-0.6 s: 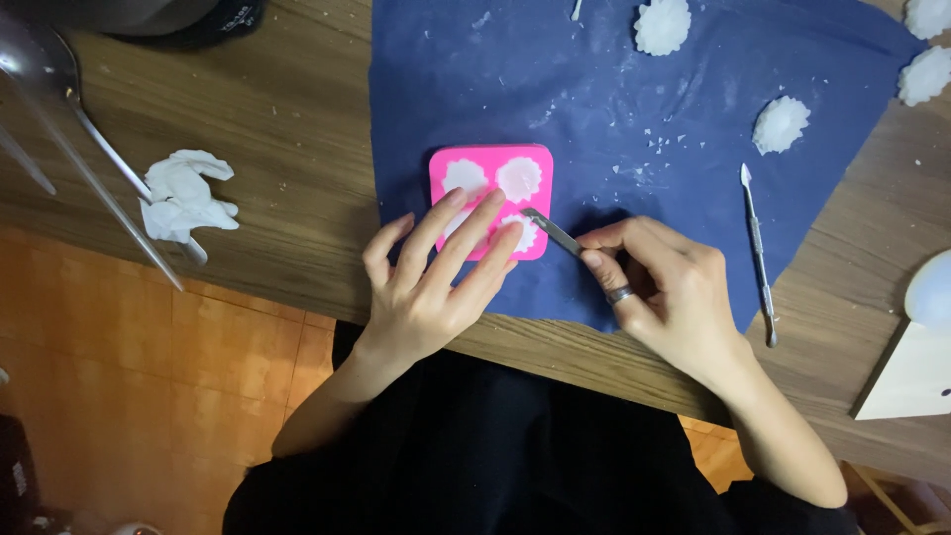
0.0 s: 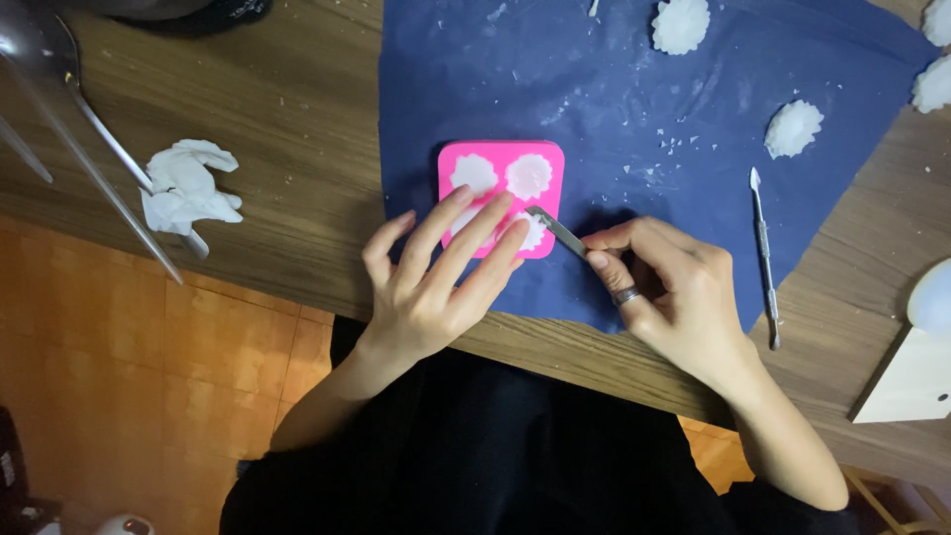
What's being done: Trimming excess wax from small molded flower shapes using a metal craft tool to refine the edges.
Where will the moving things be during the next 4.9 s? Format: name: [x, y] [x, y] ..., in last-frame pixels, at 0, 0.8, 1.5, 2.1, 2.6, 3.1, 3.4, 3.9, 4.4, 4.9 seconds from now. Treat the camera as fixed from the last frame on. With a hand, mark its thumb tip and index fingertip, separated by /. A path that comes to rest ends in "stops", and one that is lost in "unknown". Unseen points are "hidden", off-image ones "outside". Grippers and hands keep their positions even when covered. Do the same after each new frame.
pink silicone flower mold: [501, 199] [501, 199] [501, 199] [501, 204] [490, 201] [537, 189] [525, 196] [523, 190] [526, 219] [522, 215]
flat metal craft blade: [565, 235] [565, 234] [564, 232] [608, 211] [665, 176] [676, 178] [672, 177] [670, 180] [643, 197] [599, 243]
left hand: [521, 237]/[523, 221] [538, 257]/[545, 223] [498, 312]/[477, 237] [507, 273]/[533, 167] [527, 238]/[455, 146] [593, 251]/[484, 123] [500, 281]/[536, 136] [507, 242]/[567, 125] [560, 262]/[472, 165] [562, 266]/[515, 177]
right hand: [593, 254]/[586, 255] [596, 251]/[590, 253] [597, 251]/[591, 251] [637, 234]/[632, 230] [684, 212]/[710, 180] [691, 216]/[725, 181] [688, 216]/[722, 182] [690, 216]/[723, 181] [664, 234]/[682, 199] [625, 271]/[618, 259]

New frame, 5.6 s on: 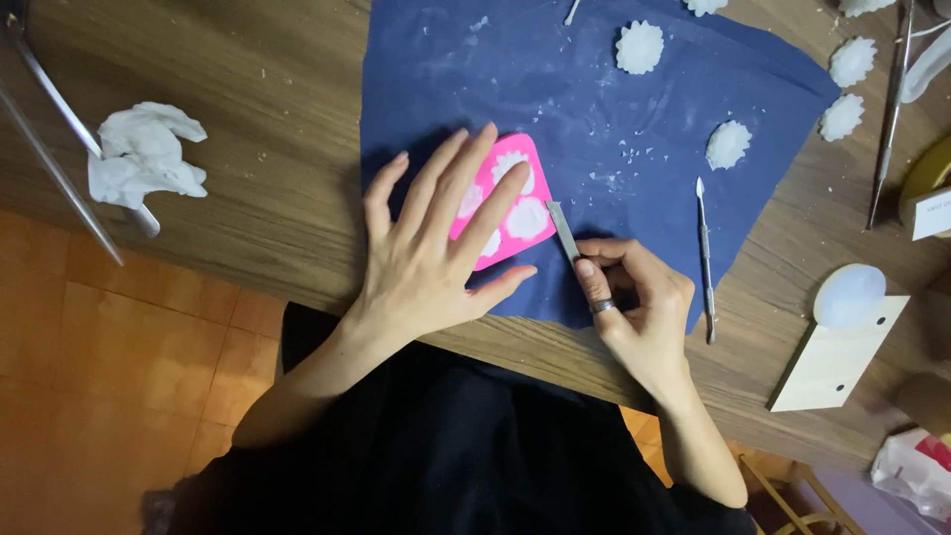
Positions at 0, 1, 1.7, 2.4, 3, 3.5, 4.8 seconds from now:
flat metal craft blade: [566, 236] [558, 230] [554, 226] [552, 232] [549, 231] [546, 232] [540, 234]
left hand: [540, 255]/[522, 168] [535, 240]/[511, 155] [530, 239]/[514, 153] [528, 233]/[510, 148] stops
right hand: [583, 263]/[578, 255] [573, 259]/[570, 256] [568, 255]/[568, 251] [569, 259]/[564, 252] [565, 257]/[561, 251] [564, 257]/[559, 252] [555, 258]/[556, 256]

